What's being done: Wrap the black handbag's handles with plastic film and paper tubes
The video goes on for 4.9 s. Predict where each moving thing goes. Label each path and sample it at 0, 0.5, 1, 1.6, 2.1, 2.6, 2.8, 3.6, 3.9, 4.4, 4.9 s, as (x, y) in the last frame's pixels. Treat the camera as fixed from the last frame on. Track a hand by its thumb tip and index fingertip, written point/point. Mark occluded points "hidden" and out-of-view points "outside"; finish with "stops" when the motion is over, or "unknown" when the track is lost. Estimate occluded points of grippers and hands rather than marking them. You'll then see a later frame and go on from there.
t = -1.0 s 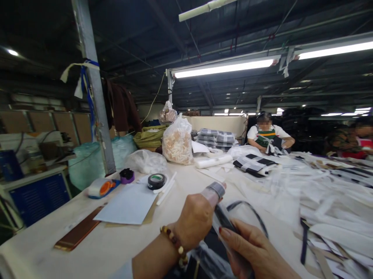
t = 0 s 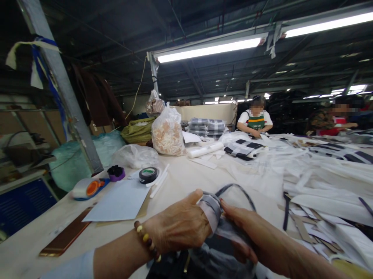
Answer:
film-wrapped black strap: (211, 209) (218, 213) (224, 213) (214, 236) (209, 239) (216, 198) (226, 199) (223, 194) (225, 194) (213, 195) (222, 186)
left hand: (205, 223)/(212, 222) (211, 233)/(212, 228) (209, 252)/(222, 239) (221, 268)/(207, 247) (209, 262)/(202, 254) (227, 209)/(216, 210) (236, 215)/(225, 212) (219, 206)/(219, 210) (224, 206)/(217, 211) (223, 207)/(214, 207) (230, 199)/(215, 197)
right hand: (218, 198)/(233, 239) (222, 217)/(231, 245) (228, 215)/(232, 231) (229, 240)/(226, 256) (232, 248)/(212, 244) (221, 216)/(209, 206) (225, 200)/(216, 196) (222, 193)/(215, 190) (223, 191)/(215, 197) (231, 194)/(211, 194) (227, 198)/(214, 187)

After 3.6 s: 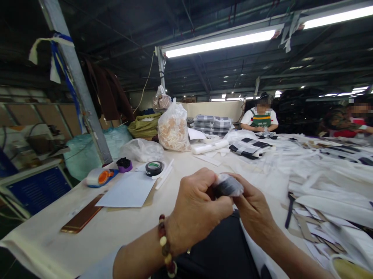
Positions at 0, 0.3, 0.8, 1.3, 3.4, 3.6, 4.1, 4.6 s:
film-wrapped black strap: (228, 186) (229, 186) (218, 186) (227, 177) (237, 217) (231, 219) (235, 206) (231, 192)
left hand: (223, 197)/(223, 199) (228, 197)/(221, 201) (227, 196)/(218, 196) (235, 189)/(220, 187) (244, 235)/(237, 233) (243, 239)/(236, 227) (242, 219)/(239, 215) (235, 190)/(230, 198)
right hand: (226, 186)/(220, 183) (228, 184)/(220, 189) (235, 187)/(216, 186) (232, 189)/(219, 179) (241, 224)/(232, 217) (246, 230)/(233, 225) (239, 215)/(229, 201) (233, 189)/(232, 198)

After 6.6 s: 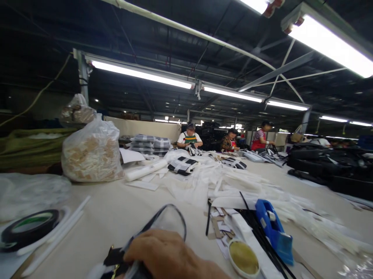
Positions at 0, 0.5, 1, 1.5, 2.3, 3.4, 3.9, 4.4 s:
film-wrapped black strap: (135, 267) outside outside outside (145, 222) (140, 244) (141, 249) (146, 248)
right hand: outside/(118, 274) outside outside/(113, 278) outside (143, 225)/(137, 224) (142, 243)/(138, 240) (143, 245)/(138, 243) (149, 249)/(138, 240)

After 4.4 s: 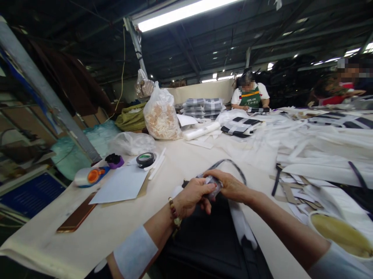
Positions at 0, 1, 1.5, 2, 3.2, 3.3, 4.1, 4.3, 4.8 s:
black handbag: (210, 239) (210, 239) (210, 239) (210, 239) (207, 231) (202, 232) (207, 236) stops
film-wrapped black strap: (212, 187) (208, 184) (208, 189) (206, 188) (217, 182) (216, 180) (214, 185) (214, 185) (218, 188)
left hand: (219, 185)/(215, 190) (216, 177)/(212, 188) (214, 180)/(213, 192) (213, 176)/(215, 186) (218, 177)/(218, 185) (220, 178)/(220, 185) (217, 181)/(218, 189) (219, 182)/(219, 192) (223, 187)/(220, 197)
right hand: (214, 188)/(204, 180) (208, 162)/(200, 178) (205, 167)/(198, 177) unknown

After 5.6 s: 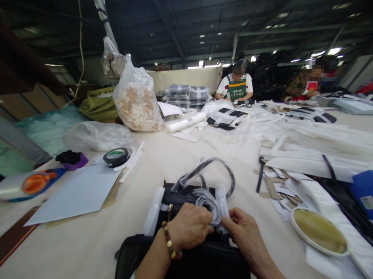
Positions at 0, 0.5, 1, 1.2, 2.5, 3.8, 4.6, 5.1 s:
film-wrapped black strap: (207, 208) (205, 215) (205, 216) (206, 214) (205, 212) (203, 214) (205, 215) (204, 211)
left hand: (211, 232)/(205, 232) (208, 240)/(199, 238) (208, 242)/(194, 239) (210, 241)/(196, 239) (210, 241)/(199, 238) (210, 241)/(198, 240) (210, 241)/(196, 236) (210, 240)/(199, 239)
right hand: (221, 216)/(222, 221) (217, 214)/(221, 220) (218, 215)/(223, 225) (217, 202)/(215, 194) (220, 216)/(229, 234) (209, 215)/(220, 217) (219, 222)/(228, 224) (210, 211)/(220, 218)

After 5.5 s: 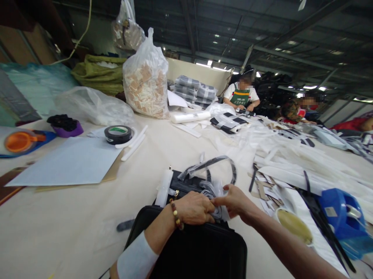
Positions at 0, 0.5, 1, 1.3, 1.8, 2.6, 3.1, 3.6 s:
black handbag: (188, 230) (188, 230) (188, 230) (188, 230) (188, 230) (188, 230) (184, 231) (181, 207)
film-wrapped black strap: (211, 195) (210, 194) (208, 195) (209, 195) (208, 194) (209, 192) (213, 194) (210, 204)
left hand: (214, 222)/(205, 222) (215, 217)/(210, 216) (221, 216)/(218, 216) (230, 213)/(217, 216) (228, 212)/(215, 211) (227, 212)/(216, 211) (216, 213)/(215, 212) (204, 224)/(201, 224)
right hand: (212, 201)/(218, 193) (216, 202)/(218, 194) (215, 201)/(219, 195) (213, 197)/(216, 194) (212, 195)/(216, 193) (213, 193)/(216, 192) (239, 266)/(227, 239) (230, 251)/(216, 231)

